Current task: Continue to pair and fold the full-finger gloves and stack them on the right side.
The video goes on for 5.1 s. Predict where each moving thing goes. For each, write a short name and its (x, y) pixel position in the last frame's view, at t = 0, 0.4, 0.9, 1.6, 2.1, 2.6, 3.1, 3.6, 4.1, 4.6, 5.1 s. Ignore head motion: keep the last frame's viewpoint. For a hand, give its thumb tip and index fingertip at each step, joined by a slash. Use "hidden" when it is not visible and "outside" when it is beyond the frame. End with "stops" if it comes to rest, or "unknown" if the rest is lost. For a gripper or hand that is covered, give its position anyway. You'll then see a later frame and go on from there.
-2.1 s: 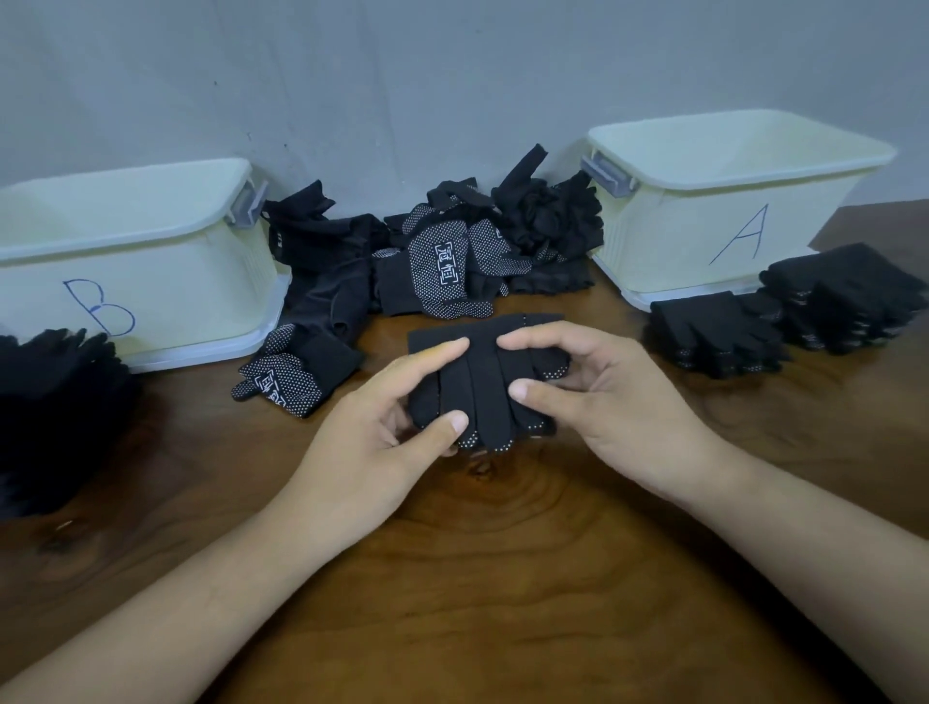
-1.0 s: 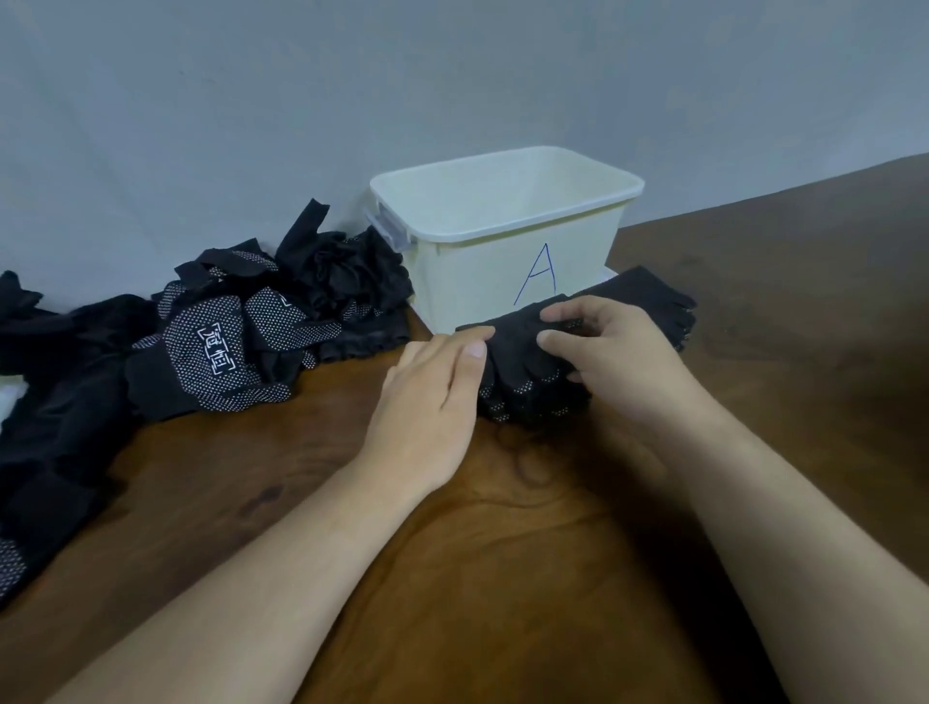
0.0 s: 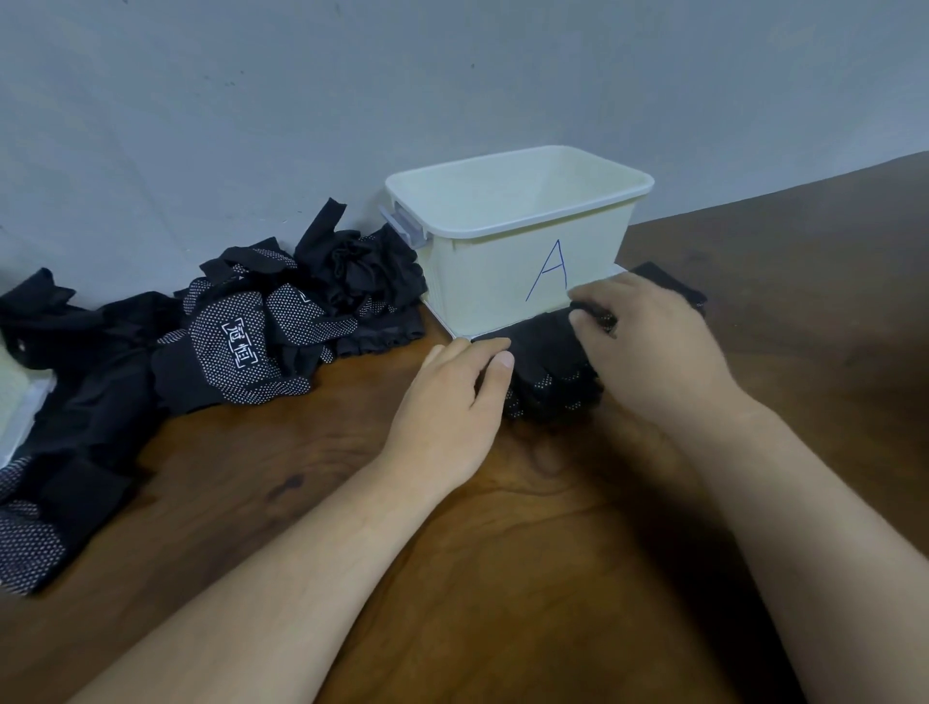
black dotted glove: (229, 351) (229, 351) (229, 351) (229, 351) (212, 415) (264, 460) (240, 548) (221, 519) (241, 595) (240, 571) (266, 557)
left hand: (499, 348)/(508, 335) (483, 355)/(498, 341) (203, 527)/(213, 528) (146, 537)/(154, 553) (132, 518)/(148, 514) (147, 543)/(160, 547) (132, 513)/(148, 509) (158, 529)/(170, 513) (146, 542)/(156, 555) (163, 517)/(192, 498) (216, 561)/(248, 489)
right hand: (584, 306)/(573, 292) (558, 317)/(554, 304) (368, 454)/(352, 438) (185, 415)/(142, 352) (224, 415)/(190, 413) (288, 484)/(263, 477) (270, 412)/(288, 372) (266, 452)/(306, 462) (250, 480)/(225, 480) (239, 473)/(242, 451) (243, 424)/(241, 408)

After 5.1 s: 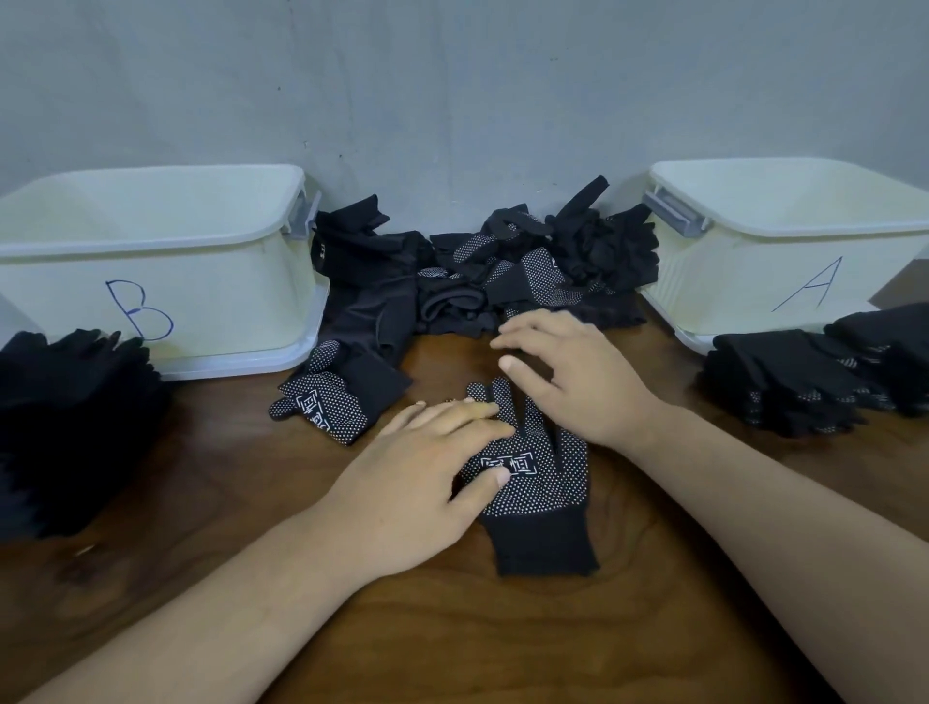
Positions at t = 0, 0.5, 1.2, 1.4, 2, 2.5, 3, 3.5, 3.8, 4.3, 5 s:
black dotted glove: (337, 395) (337, 395) (350, 396) (353, 397) (350, 364) (343, 338) (396, 398) (417, 400) stops
black dotted glove: hidden hidden hidden hidden hidden hidden hidden (612, 203) (659, 123) outside outside
left hand: (507, 464)/(517, 415) (521, 494)/(499, 397) (383, 376)/(407, 351) (345, 365)/(353, 344) (353, 289)/(316, 317) (329, 282)/(320, 261) (405, 358)/(410, 364) (528, 238)/(511, 218) (497, 84)/(488, 119) (543, 18)/(550, 71) (556, 227)/(551, 244)
right hand: (508, 360)/(496, 347) (523, 437)/(495, 392) (530, 427)/(502, 376) (532, 421)/(504, 381) (531, 425)/(503, 383) (531, 427)/(504, 385) (533, 419)/(509, 376) (545, 397)/(523, 360) (546, 392)/(525, 356) (603, 299)/(578, 278) (685, 213)/(703, 149)

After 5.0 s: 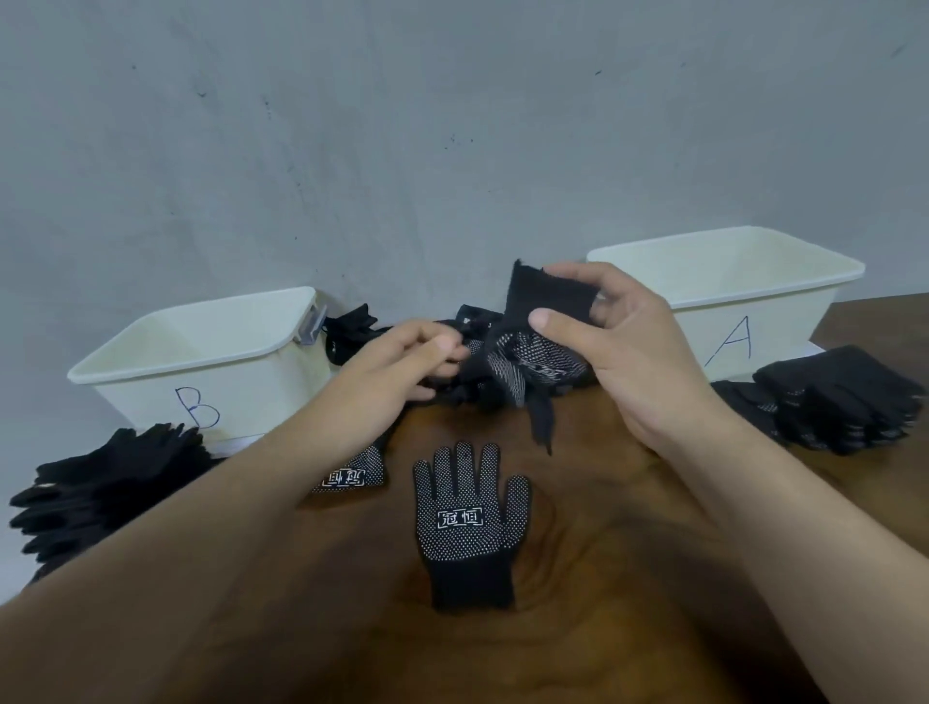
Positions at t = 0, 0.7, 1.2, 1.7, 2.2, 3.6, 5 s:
black dotted glove: (534, 345) (419, 356) (361, 434) (337, 437) stops
black dotted glove: hidden hidden hidden (477, 348) (490, 350) (565, 364) (497, 398)
left hand: (451, 333)/(461, 342) (393, 315)/(398, 332) (381, 367)/(376, 355) (472, 340)/(461, 338) (456, 296)/(449, 306) (520, 291)/(526, 293) (438, 343)/(447, 358)
right hand: (536, 317)/(548, 271) (533, 338)/(542, 297) (539, 358)/(545, 317) (576, 366)/(559, 314) (564, 368)/(548, 325) (563, 296)/(564, 284) (512, 320)/(537, 371)

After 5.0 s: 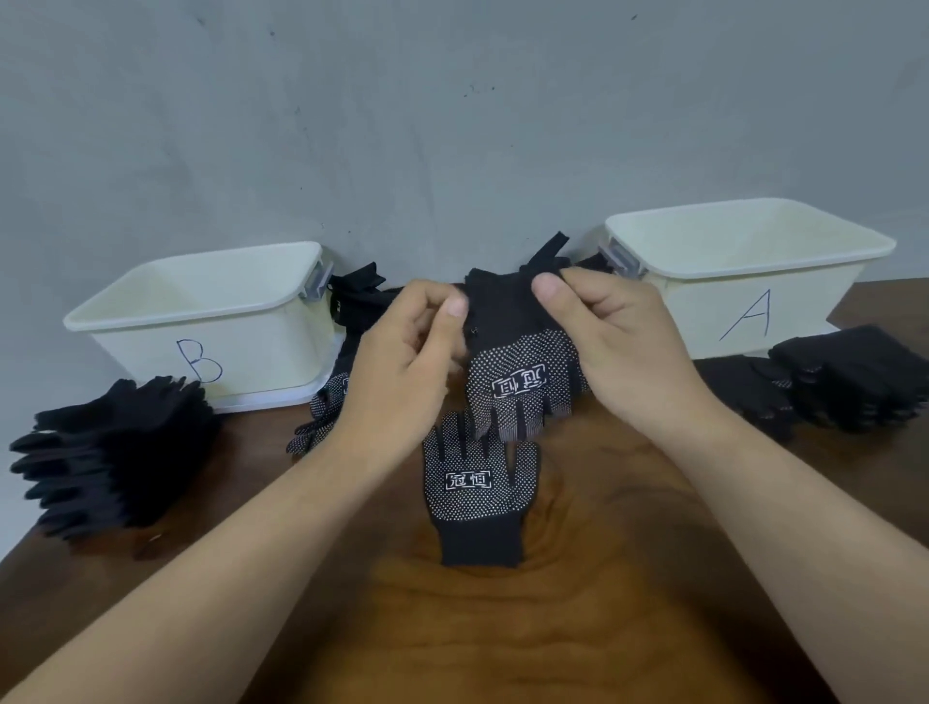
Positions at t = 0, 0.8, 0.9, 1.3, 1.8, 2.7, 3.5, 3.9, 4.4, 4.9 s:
black dotted glove: (517, 360) (455, 346) (456, 347) (463, 380) (466, 483) (460, 457) (466, 465) (468, 482) (475, 484) (467, 478)
left hand: (457, 300)/(466, 317) (451, 475)/(447, 451) (452, 474)/(446, 450) (403, 429)/(402, 429) (404, 476)/(408, 457) (431, 496)/(435, 451) (426, 490)/(440, 489) (463, 504)/(438, 494) (456, 502)/(438, 494) (434, 506)/(441, 485)
right hand: (538, 279)/(559, 333) (471, 281)/(470, 320) (476, 280)/(459, 300) (484, 337)/(467, 352) (531, 439)/(509, 435) (491, 501)/(488, 499) (477, 496)/(472, 499) (473, 499)/(458, 458) (514, 455)/(504, 408) (477, 544)/(470, 527)

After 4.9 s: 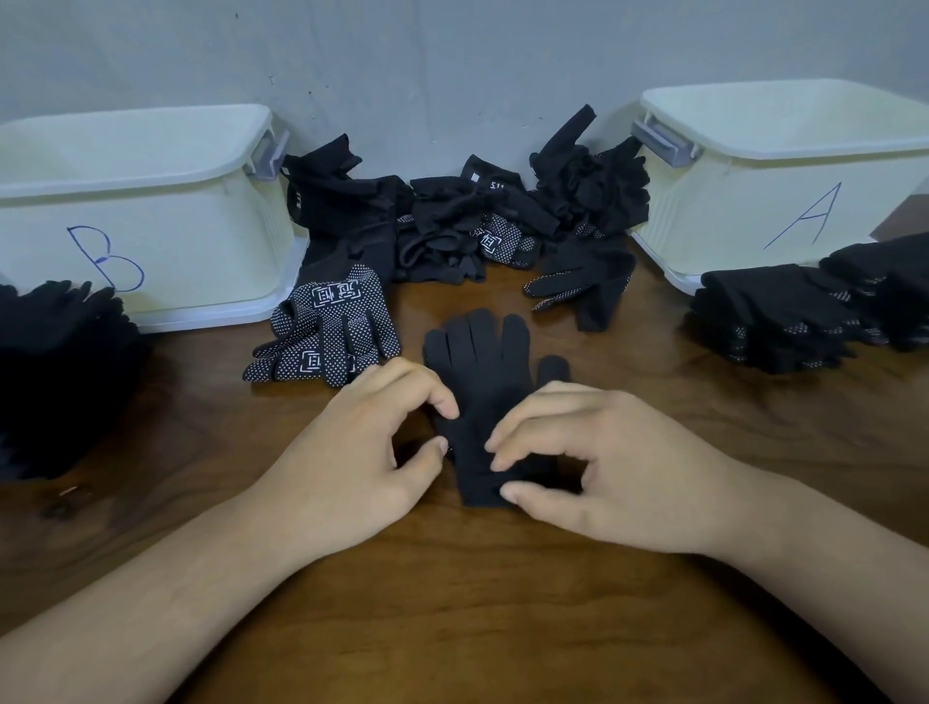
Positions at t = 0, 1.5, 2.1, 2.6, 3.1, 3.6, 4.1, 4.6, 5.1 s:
black dotted glove: hidden hidden (493, 409) (507, 404) (513, 418) (506, 416) (499, 413) (507, 400) (567, 341)
black dotted glove: (489, 406) (499, 414) (492, 400) (508, 398) (513, 415) (506, 413) (500, 410) (507, 398) (569, 338)
left hand: (444, 441)/(454, 415) (483, 447)/(462, 439) (495, 466)/(477, 460) (475, 459)/(481, 387) (480, 414)/(474, 390) (469, 419)/(468, 391) (459, 442)/(486, 435) (472, 390)/(490, 344) (551, 365)/(568, 300)
right hand: (505, 485)/(494, 465) (536, 395)/(516, 334) (521, 517)/(505, 443) (535, 420)/(517, 414) (531, 444)/(571, 432) (522, 418)/(558, 381) (535, 421)/(491, 418) (528, 387)/(508, 380) (624, 337)/(605, 313)

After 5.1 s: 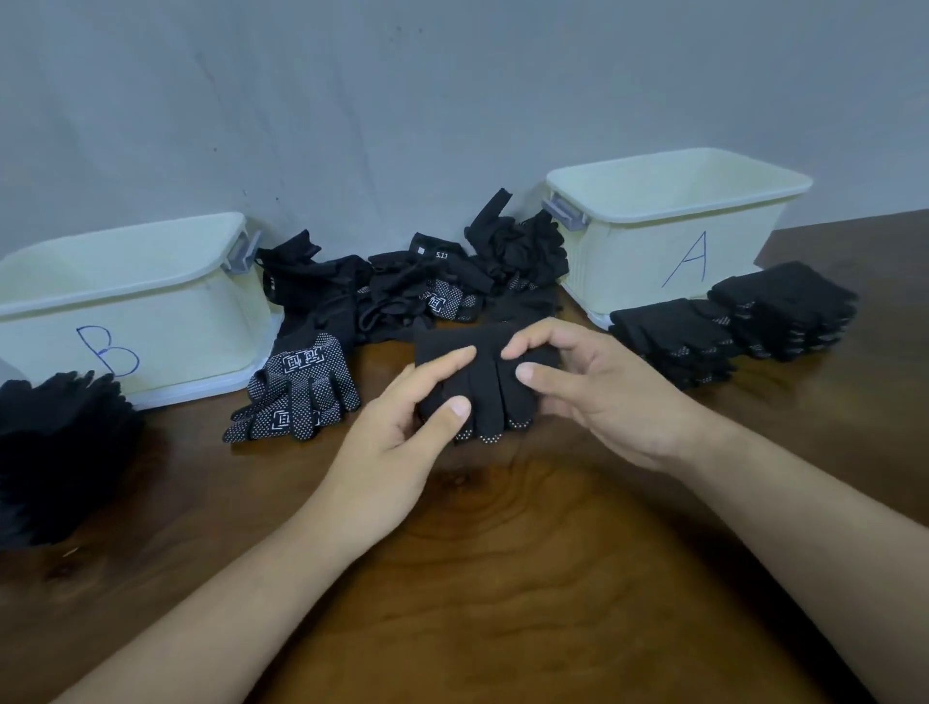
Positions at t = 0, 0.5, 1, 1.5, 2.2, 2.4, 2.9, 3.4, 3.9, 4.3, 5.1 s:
black dotted glove: (486, 380) (680, 287) (673, 324) (648, 331) (679, 323) stops
black dotted glove: (486, 377) (684, 282) (675, 320) (649, 327) (679, 320) stops
black dotted glove: (520, 309) (520, 309) (520, 309) (520, 309) (520, 309) (514, 331) (474, 395) (465, 414) (462, 431) (460, 420) (482, 439)
left hand: (462, 401)/(473, 348) (658, 277)/(680, 254) (653, 303)/(668, 297) (615, 318)/(620, 317) (432, 414)/(435, 408) (434, 420)/(437, 405) (453, 403)/(424, 331) (407, 368)/(395, 331) (413, 392)/(431, 378) (424, 402)/(437, 410) (456, 448)/(465, 429)
right hand: (523, 373)/(507, 355) (722, 273)/(717, 257) (705, 301)/(700, 280) (673, 309)/(665, 296) (556, 357)/(545, 333) (533, 353)/(513, 308) (461, 355)/(463, 357) (456, 366)/(452, 349) (491, 400)/(479, 386) (477, 408)/(469, 401) (498, 384)/(493, 362)

